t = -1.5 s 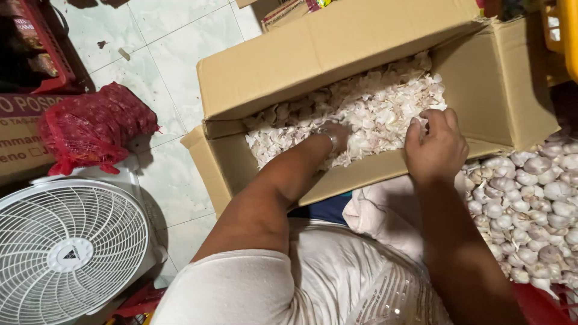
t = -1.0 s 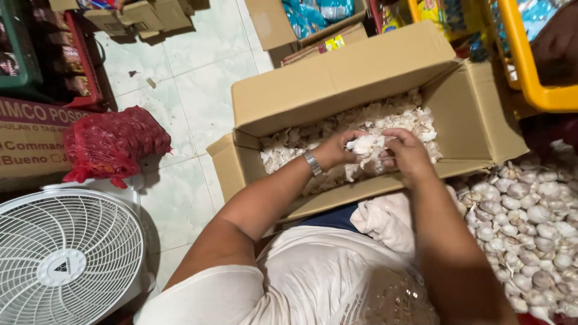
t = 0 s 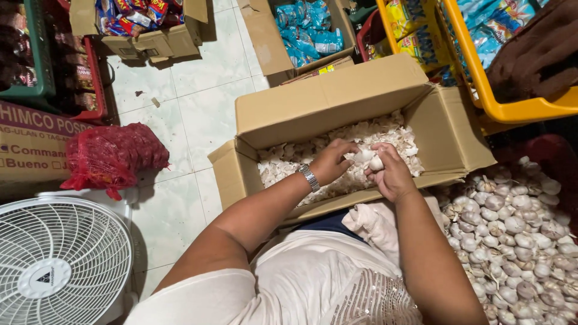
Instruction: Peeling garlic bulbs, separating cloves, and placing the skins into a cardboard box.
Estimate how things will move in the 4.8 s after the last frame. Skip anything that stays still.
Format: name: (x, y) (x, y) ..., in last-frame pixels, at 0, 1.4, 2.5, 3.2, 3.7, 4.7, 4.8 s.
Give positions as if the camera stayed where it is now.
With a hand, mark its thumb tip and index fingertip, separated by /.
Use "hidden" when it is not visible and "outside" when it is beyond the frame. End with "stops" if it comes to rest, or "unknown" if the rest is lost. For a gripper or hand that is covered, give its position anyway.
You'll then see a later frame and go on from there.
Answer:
white garlic bulb: (375, 162) (365, 174) (370, 163) (366, 165) (520, 231) hidden hidden
left hand: (352, 163)/(357, 151) (365, 166)/(369, 165) (318, 191)/(317, 185) (352, 160)/(354, 150) (322, 198)/(323, 193) (323, 190)/(314, 187) (316, 195)/(317, 190)
right hand: (380, 151)/(375, 147) (370, 164)/(365, 153) (363, 168)/(364, 157) (358, 172)/(357, 160) (538, 226)/(529, 219) (418, 153)/(438, 135) (376, 147)/(386, 119)

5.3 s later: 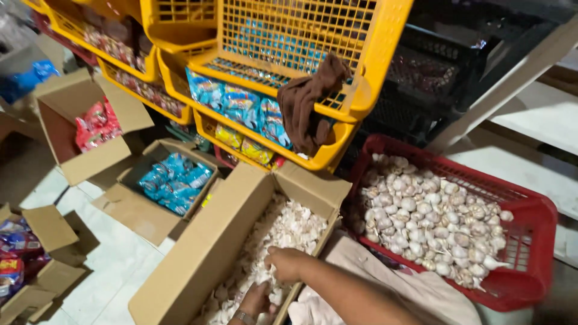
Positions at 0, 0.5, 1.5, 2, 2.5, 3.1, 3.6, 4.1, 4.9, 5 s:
white garlic bulb: (270, 274) (273, 256) (284, 257) (284, 259) (281, 259) (268, 255) (274, 254) (274, 252) (270, 251) (269, 254)
left hand: (277, 280)/(271, 288) (272, 260)/(273, 257) (275, 258)/(276, 254) (279, 259)/(277, 258) (271, 256)/(271, 257) (259, 261)/(259, 261) (274, 263)/(269, 252) (273, 255)/(269, 257) (260, 252)/(265, 249) (261, 250)/(264, 251)
right hand: (276, 274)/(271, 270) (275, 250)/(271, 254) (284, 273)/(272, 250) (286, 275)/(275, 255) (279, 264)/(274, 255) (276, 245)/(275, 232) (274, 250)/(273, 245) (274, 252)/(267, 244) (272, 252)/(263, 253) (272, 251)/(265, 253)

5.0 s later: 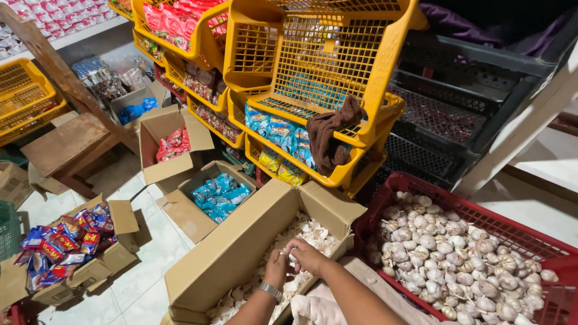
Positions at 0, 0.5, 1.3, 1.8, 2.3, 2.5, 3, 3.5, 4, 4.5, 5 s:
left hand: (285, 252)/(287, 255) (276, 254)/(275, 250) (294, 261)/(292, 248) (298, 267)/(293, 244) (293, 268)/(287, 250) (295, 265)/(290, 250) (295, 258)/(294, 244) (290, 250)/(290, 245) (294, 251)/(296, 245) (300, 256)/(294, 240) (294, 257)/(289, 244)
right hand: (294, 253)/(288, 253) (296, 249)/(288, 244) (298, 253)/(296, 251) (294, 249)/(297, 252) (301, 259)/(295, 252) (302, 245)/(296, 248) (301, 253)/(299, 247) (298, 267)/(288, 244) (292, 266)/(288, 247) (296, 262)/(289, 254) (299, 259)/(296, 248)

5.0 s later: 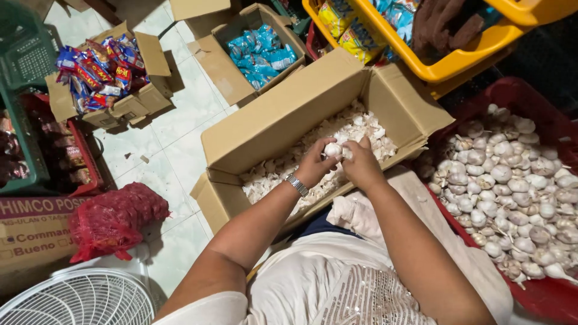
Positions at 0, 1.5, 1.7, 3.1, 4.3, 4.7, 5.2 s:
white garlic bulb: (333, 151) (356, 149) (349, 153) hidden hidden hidden hidden
left hand: (339, 157)/(335, 141) (346, 159)/(349, 135) (349, 158)/(349, 140) (277, 186)/(272, 183) (263, 189)/(253, 193) (271, 185)/(263, 190) (269, 185)/(266, 172)
right hand: (345, 162)/(343, 149) (359, 132)/(356, 142) (353, 136)/(347, 144) (385, 146)/(389, 131) (351, 143)/(353, 141) (356, 140)/(358, 140) (358, 136)/(359, 137)

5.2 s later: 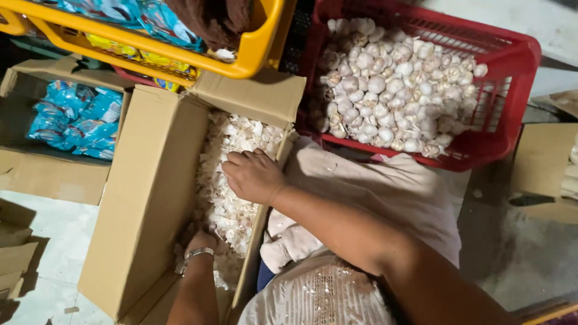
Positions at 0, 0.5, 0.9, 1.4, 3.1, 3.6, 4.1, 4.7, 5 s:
left hand: (213, 232)/(200, 223) (227, 227)/(220, 224) (241, 205)/(222, 184) (237, 205)/(217, 188) (227, 227)/(221, 211) unknown
right hand: (228, 175)/(230, 172) (232, 180)/(232, 177) (233, 200)/(225, 194) (228, 207)/(217, 197) (243, 177)/(241, 166) unknown

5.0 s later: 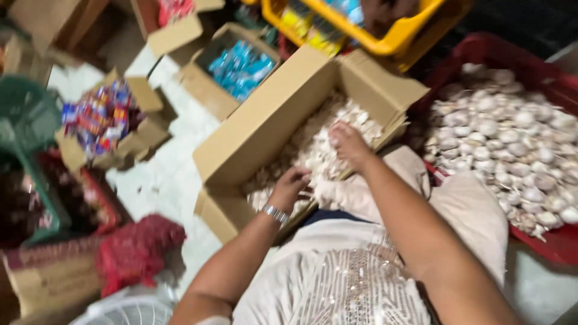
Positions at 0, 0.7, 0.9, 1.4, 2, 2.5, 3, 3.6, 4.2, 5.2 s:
pinkish garlic bulb: (336, 137) (329, 153) (325, 159) (323, 171) (330, 162) (331, 157) (443, 165) hidden hidden hidden
left hand: (308, 179)/(308, 173) (314, 169)/(317, 161) (317, 168)/(315, 153) (317, 167)/(320, 166) (317, 155)/(321, 154) (313, 167)/(314, 157) (324, 186)/(327, 183) (318, 188)/(320, 185) (293, 209)/(295, 205) (310, 150)/(313, 139)
right hand: (333, 131)/(331, 131) (328, 154)/(319, 145) (327, 153)/(319, 153) (324, 184)/(316, 171) (328, 176)/(319, 160) (326, 161)/(323, 155) (452, 152)/(453, 160) (403, 123)/(402, 117) (344, 148)/(343, 142) (319, 179)/(309, 160)

